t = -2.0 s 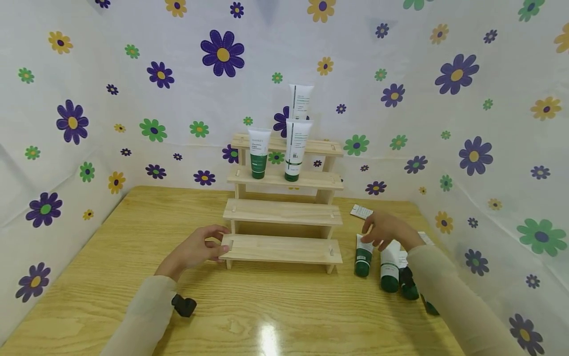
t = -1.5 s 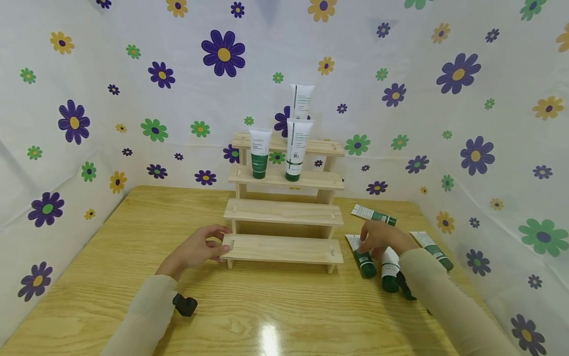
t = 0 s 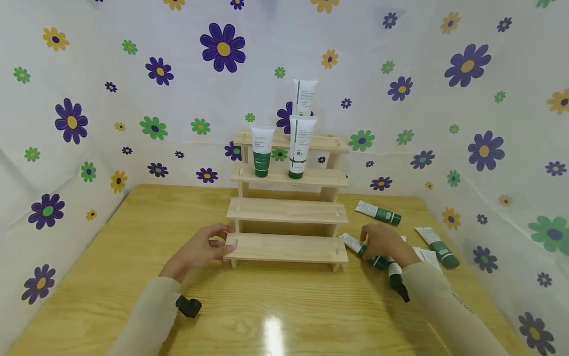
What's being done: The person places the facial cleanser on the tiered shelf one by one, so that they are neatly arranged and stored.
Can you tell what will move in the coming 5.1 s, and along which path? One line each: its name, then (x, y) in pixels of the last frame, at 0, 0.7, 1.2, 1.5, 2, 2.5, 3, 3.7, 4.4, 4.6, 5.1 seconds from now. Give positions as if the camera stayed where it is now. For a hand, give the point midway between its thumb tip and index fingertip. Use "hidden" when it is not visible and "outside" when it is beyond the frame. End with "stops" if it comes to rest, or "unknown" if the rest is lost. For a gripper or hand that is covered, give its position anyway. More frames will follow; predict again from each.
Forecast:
short white and green cleanser tube: (365, 251) (366, 248) (366, 245) (366, 243) (367, 241) (366, 236) (372, 192) (358, 162) (341, 155) (338, 156) (333, 156)
right hand: (363, 248) (362, 243) (363, 240) (364, 239) (365, 238) (366, 232) (371, 192) (359, 163) (343, 157) (339, 157) (336, 157)

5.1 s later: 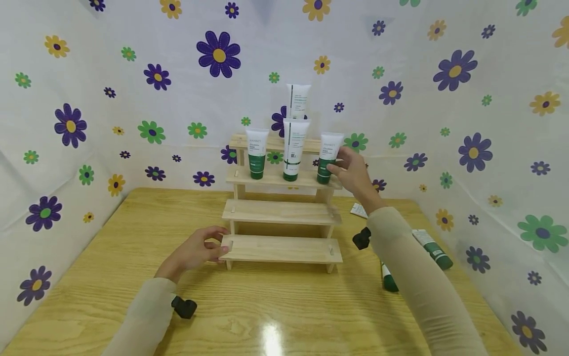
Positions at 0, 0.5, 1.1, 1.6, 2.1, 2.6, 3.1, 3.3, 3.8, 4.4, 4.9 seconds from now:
short white and green cleanser tube: (360, 211) (360, 211) (360, 211) (360, 211) (360, 211) (360, 211) (360, 211) (360, 211) (360, 211) (370, 213) (372, 215)
right hand: (330, 159) (330, 159) (331, 159) (331, 158) (332, 159) (357, 176) (377, 203) (385, 211) (391, 219) (375, 215) (375, 215)

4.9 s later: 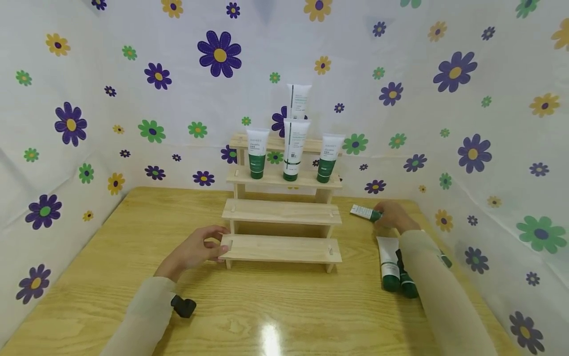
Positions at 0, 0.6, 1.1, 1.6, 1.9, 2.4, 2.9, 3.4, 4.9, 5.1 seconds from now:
short white and green cleanser tube: (372, 215) (372, 223) (371, 225) (371, 221) (373, 221) (372, 206) (372, 197) (366, 189) (341, 188) (334, 188)
right hand: (374, 216) (373, 219) (372, 222) (372, 221) (372, 219) (373, 204) (371, 197) (365, 190) (343, 187) (337, 187)

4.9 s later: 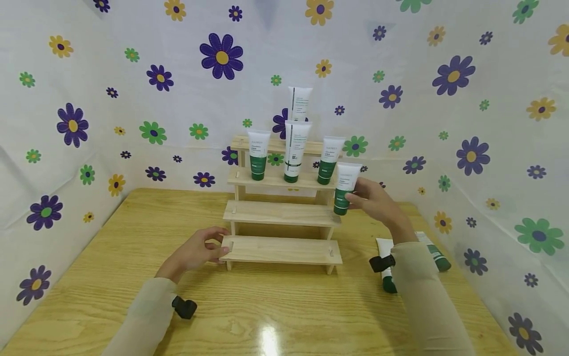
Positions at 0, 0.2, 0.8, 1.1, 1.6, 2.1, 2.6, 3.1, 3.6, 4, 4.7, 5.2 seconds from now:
short white and green cleanser tube: (344, 189) (339, 189) (322, 189) (314, 191) (305, 192) (294, 192) (280, 194) (268, 196) (264, 197) (261, 196) (255, 195) (255, 195)
right hand: (343, 188) (338, 188) (323, 190) (314, 191) (306, 191) (295, 192) (283, 195) (271, 195) (267, 197) (264, 197) (259, 196) (258, 196)

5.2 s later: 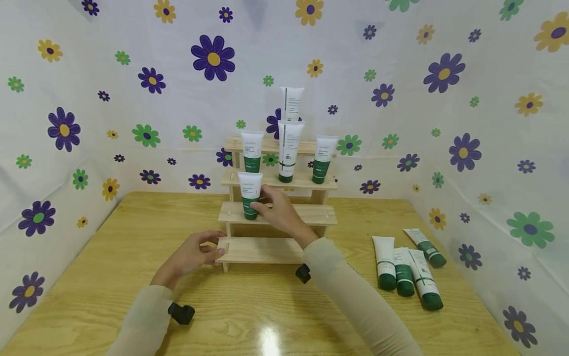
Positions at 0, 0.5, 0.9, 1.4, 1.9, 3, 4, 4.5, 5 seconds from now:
tall white tube with green cap: (385, 263) (385, 263) (385, 263) (385, 263) (382, 261) (363, 256) (363, 256) (363, 250) (360, 233)
right hand: (253, 197) (255, 196) (285, 203) (351, 224) (381, 243) (360, 255) (362, 254) (357, 245) (356, 228)

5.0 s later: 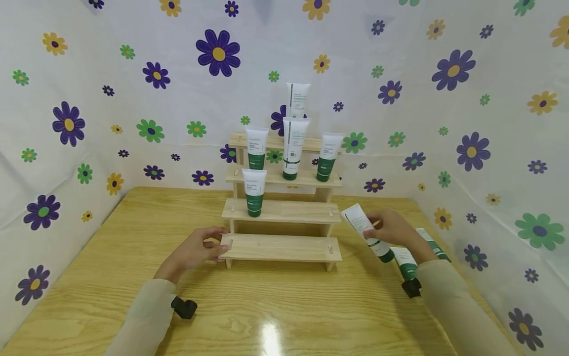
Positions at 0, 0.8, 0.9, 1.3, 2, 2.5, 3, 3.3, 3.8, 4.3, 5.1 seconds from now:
tall white tube with green cap: (368, 233) (352, 207) (349, 204) (339, 197) (320, 188) (310, 186) (300, 185) (298, 185) (294, 186) stops
right hand: (360, 227) (349, 200) (346, 197) (338, 189) (320, 180) (310, 179) (302, 176) (298, 176) (295, 178) (293, 180) (293, 183)

